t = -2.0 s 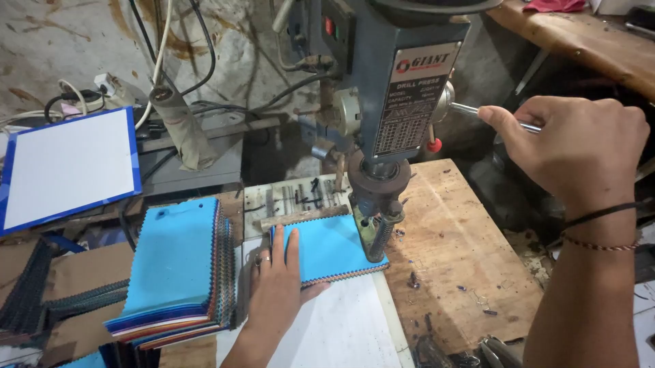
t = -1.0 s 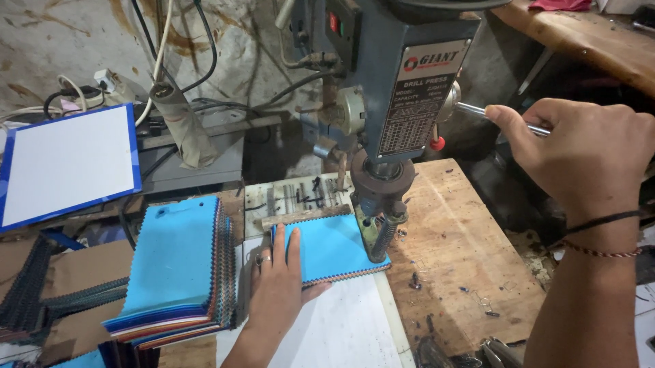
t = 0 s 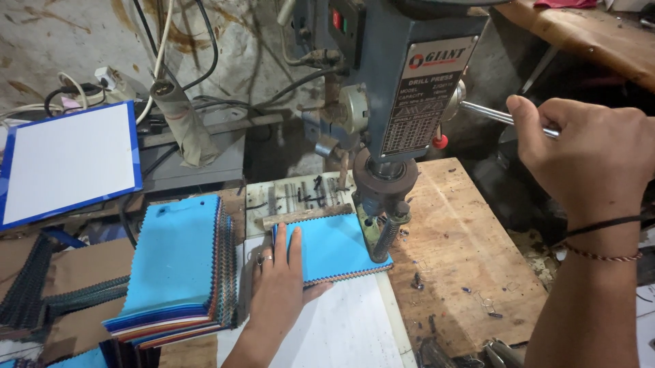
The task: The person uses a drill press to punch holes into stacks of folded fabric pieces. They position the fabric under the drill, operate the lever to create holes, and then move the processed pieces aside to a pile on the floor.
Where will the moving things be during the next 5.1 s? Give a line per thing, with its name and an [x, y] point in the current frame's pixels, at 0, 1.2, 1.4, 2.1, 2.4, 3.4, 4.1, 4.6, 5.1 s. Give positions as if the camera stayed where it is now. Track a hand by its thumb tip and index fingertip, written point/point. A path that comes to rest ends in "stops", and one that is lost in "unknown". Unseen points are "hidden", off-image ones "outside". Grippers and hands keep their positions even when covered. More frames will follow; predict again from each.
right hand: [517, 96]/[548, 143] [532, 95]/[562, 160] [531, 95]/[563, 161] [534, 97]/[562, 162] [535, 97]/[564, 161] [539, 99]/[563, 165] [540, 105]/[559, 169] [470, 151]/[525, 183] [477, 131]/[548, 153]

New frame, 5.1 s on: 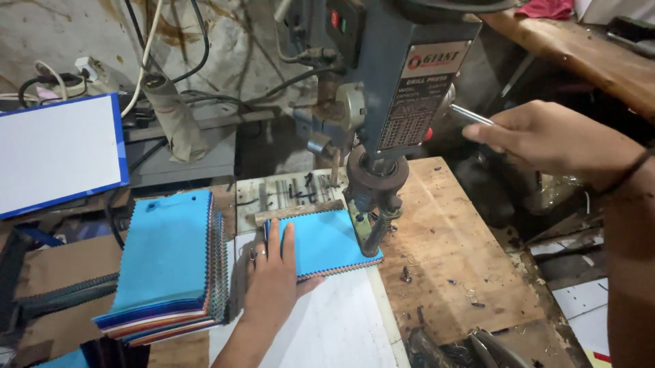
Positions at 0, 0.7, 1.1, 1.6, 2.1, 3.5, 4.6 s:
drill press lever with red knobs: [468, 114] [462, 117] [460, 118] [459, 120] [459, 122] [456, 124] [454, 124]
left hand: [322, 282]/[288, 225] [322, 281]/[288, 224] [322, 281]/[288, 225] [322, 280]/[287, 223] [322, 281]/[287, 224] [323, 279]/[286, 223] [356, 292]/[347, 269]
right hand: [463, 128]/[526, 149] [472, 128]/[523, 153] [474, 131]/[519, 155] [472, 134]/[505, 169] [472, 137]/[495, 171] [469, 138]/[479, 173] [467, 137]/[474, 172]

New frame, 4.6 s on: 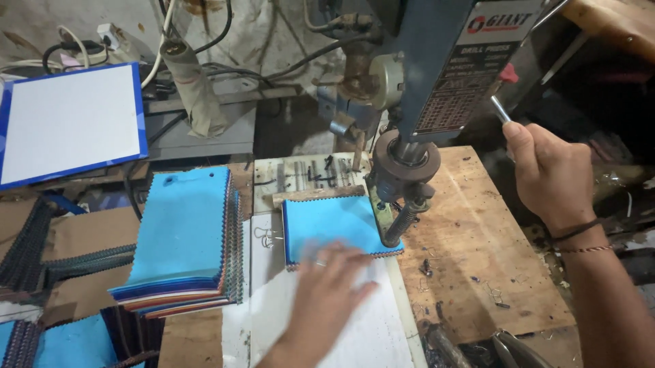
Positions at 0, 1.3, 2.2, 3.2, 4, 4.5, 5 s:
drill press lever with red knobs: [500, 109] [500, 118] [499, 121] [496, 122] [495, 122] stops
left hand: [377, 286]/[370, 261] [336, 251]/[307, 208] [333, 248]/[308, 208] stops
right hand: [515, 125]/[519, 165] [498, 131]/[520, 169] [496, 130]/[517, 167] [495, 133]/[503, 158] [495, 132]/[503, 160] [491, 130]/[497, 157] [490, 125]/[496, 153]

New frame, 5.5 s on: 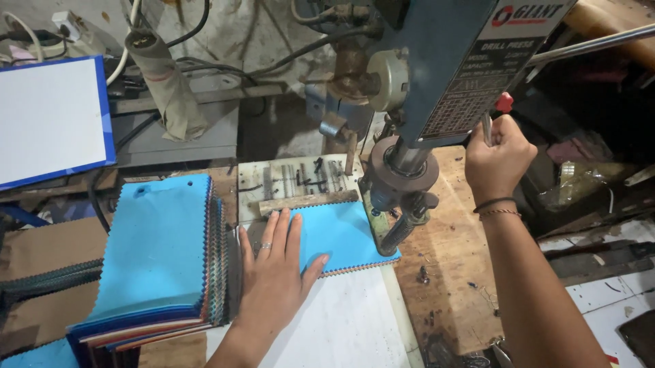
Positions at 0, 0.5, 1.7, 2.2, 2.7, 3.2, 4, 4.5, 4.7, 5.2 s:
clipped blue and green fabric stack: [333, 238] [333, 239] [332, 239] [332, 239] [332, 236] [333, 238] [331, 234] [333, 236] [328, 253] outside
drill press lever with red knobs: [487, 125] [486, 125] [496, 123] [496, 123] [485, 128] [493, 127] [498, 71] [505, 75] stops
dark-handled screwdriver: [445, 356] [445, 356] [445, 356] [445, 356] [445, 356] [445, 356] [445, 356] [445, 356] [441, 365] [494, 364]
left hand: [327, 258]/[298, 217] [327, 258]/[298, 217] [326, 259]/[297, 217] [326, 259]/[297, 217] [327, 256]/[298, 215] [326, 258]/[296, 217] [284, 283]/[300, 249] [299, 258]/[306, 244] [306, 295]/[315, 284] outside/[299, 347]
right hand: [483, 124]/[496, 152] [482, 124]/[492, 153] [494, 137]/[511, 163] [494, 133]/[507, 161] [472, 115]/[489, 145] [487, 128]/[498, 160] [531, 30]/[530, 23] [529, 289]/[515, 281] outside/[445, 339] outside/[504, 333]

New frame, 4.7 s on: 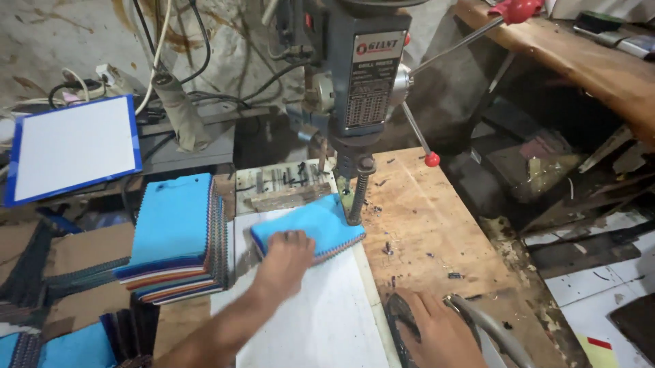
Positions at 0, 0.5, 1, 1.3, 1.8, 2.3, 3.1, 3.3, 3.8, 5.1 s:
clipped blue and green fabric stack: [306, 231] [307, 332] [307, 334] [312, 332] [314, 335] [313, 338] [312, 336] [309, 335] [312, 334] [307, 344]
dark-handled screwdriver: [408, 325] [440, 310] [423, 323] [389, 327] [362, 326] [355, 330] [343, 329] [363, 319] [390, 342] hidden
left hand: [290, 265]/[296, 255] [311, 318]/[281, 298] [328, 306]/[307, 293] [323, 291]/[309, 278] [326, 295]/[311, 280] [329, 297]/[317, 279] [327, 296]/[315, 284] [325, 294]/[329, 290] [325, 290]/[326, 286] [319, 304]/[310, 278]
right hand: [402, 324]/[397, 289] [426, 309]/[427, 267] [453, 323]/[429, 302] [445, 354]/[412, 318] [392, 340]/[365, 321] [362, 327]/[351, 318] outside/[341, 347] [385, 335]/[365, 322] [391, 326]/[395, 310] [323, 295]/[318, 293]

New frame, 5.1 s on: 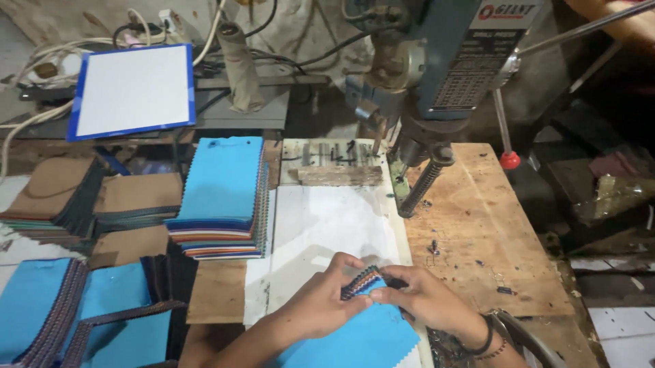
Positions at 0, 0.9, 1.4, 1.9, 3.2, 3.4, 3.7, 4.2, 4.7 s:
clipped blue and green fabric stack: [350, 335] [352, 321] [353, 330] [353, 342] [345, 341] [344, 339] [346, 340] [348, 338] [371, 251]
left hand: [369, 297]/[359, 267] outside/[315, 366] [308, 317]/[309, 296] [349, 343]/[319, 315] [279, 356]/[258, 340] [282, 359]/[259, 340] [278, 359]/[258, 339] outside [320, 290]/[321, 262]
right hand: [373, 288]/[364, 283] [424, 330]/[417, 313] [410, 345]/[409, 322] [407, 353]/[403, 326] [377, 362]/[371, 323] [399, 297]/[401, 289] [381, 290]/[397, 292] [392, 299]/[399, 287] [415, 237]/[423, 233]

